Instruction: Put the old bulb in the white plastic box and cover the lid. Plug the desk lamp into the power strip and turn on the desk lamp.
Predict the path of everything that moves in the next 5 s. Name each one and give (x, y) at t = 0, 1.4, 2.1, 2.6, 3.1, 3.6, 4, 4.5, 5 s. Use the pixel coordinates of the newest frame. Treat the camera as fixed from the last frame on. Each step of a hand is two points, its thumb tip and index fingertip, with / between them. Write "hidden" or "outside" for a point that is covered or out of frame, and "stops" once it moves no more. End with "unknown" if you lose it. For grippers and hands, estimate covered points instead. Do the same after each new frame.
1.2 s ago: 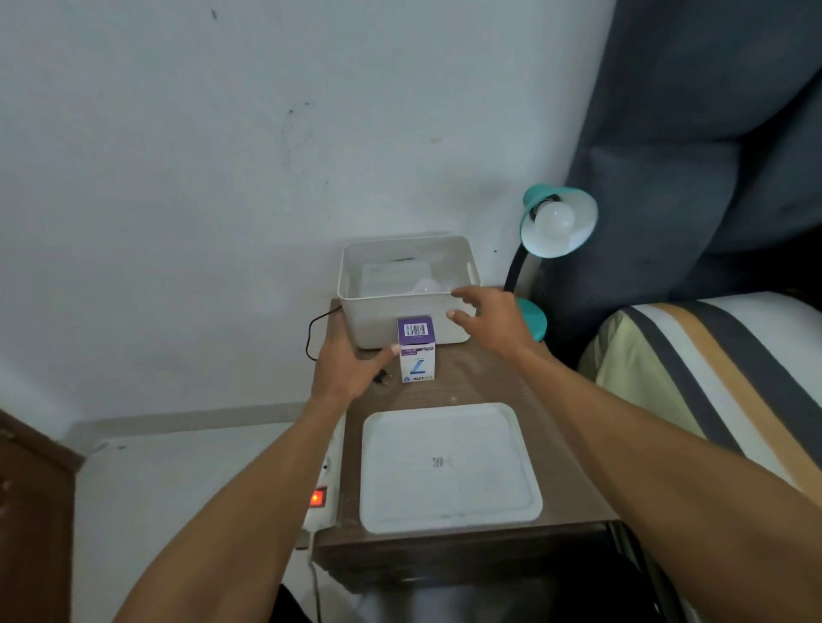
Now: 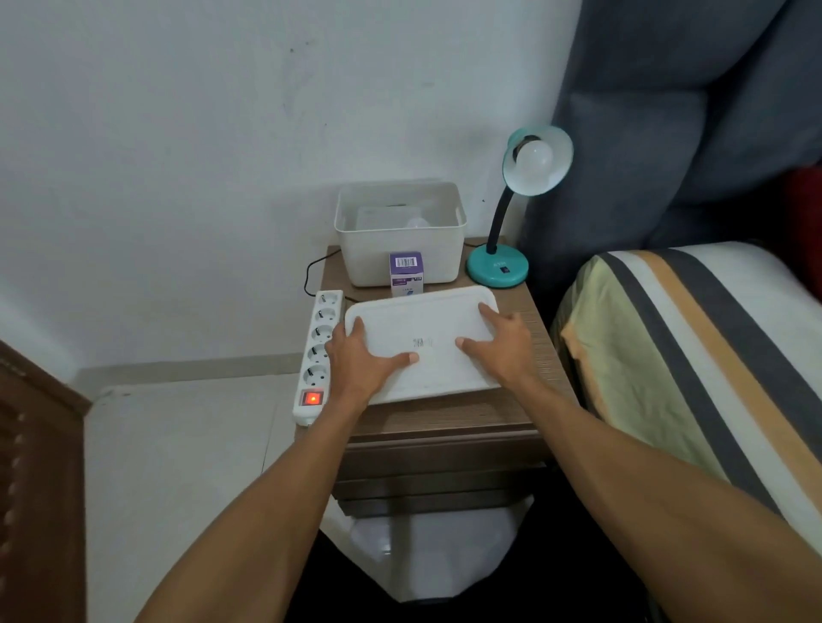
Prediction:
white plastic box lid: (424, 343) (392, 202) (397, 203) stops
black lamp plug with cord: (372, 313) (372, 313) (372, 313) (372, 313) (372, 313) (372, 313) (363, 306) (351, 296) (327, 313)
left hand: (415, 351)/(356, 319) (380, 198)/(345, 197) (381, 204)/(352, 199) (382, 203)/(354, 197) (375, 204)/(350, 202) (346, 312)/(319, 287) (345, 363)/(321, 312) (347, 369)/(318, 306) (343, 370)/(315, 311)
right hand: (459, 338)/(486, 305) (419, 191)/(444, 185) (427, 190)/(447, 198) (431, 191)/(448, 199) (423, 183)/(442, 173) (345, 265)/(351, 270) (360, 306)/(362, 310) (343, 291)/(340, 292) (321, 313)/(319, 307)

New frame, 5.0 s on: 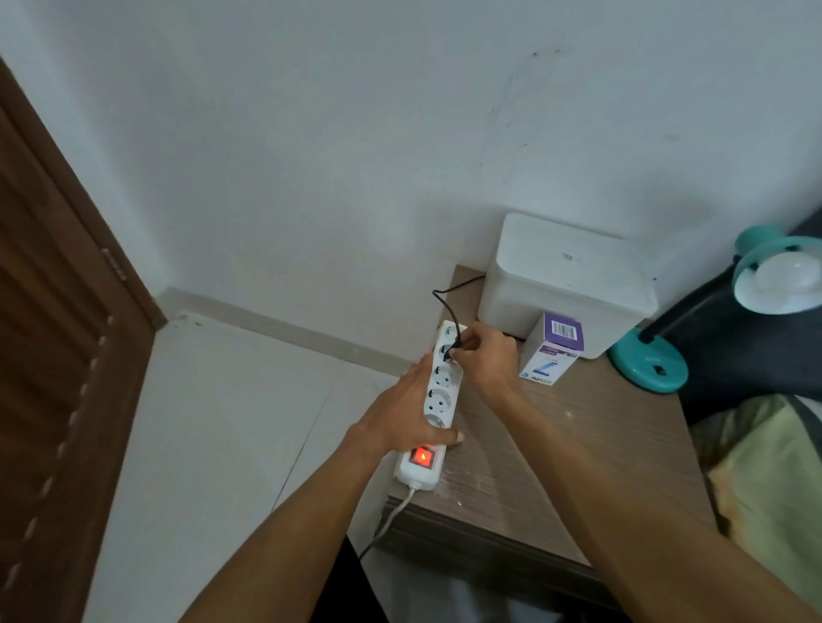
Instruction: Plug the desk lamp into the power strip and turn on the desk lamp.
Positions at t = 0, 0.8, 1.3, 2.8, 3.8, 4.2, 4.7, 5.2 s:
left hand: (467, 438)/(449, 351) (467, 434)/(448, 353) (466, 431)/(449, 351) (465, 425)/(459, 364) (663, 393)/(648, 353) (648, 388)/(634, 358) stops
right hand: (452, 354)/(455, 348) (457, 350)/(457, 346) (462, 352)/(461, 345) (490, 414)/(486, 394) (645, 403)/(674, 372) (648, 401)/(663, 375) stops

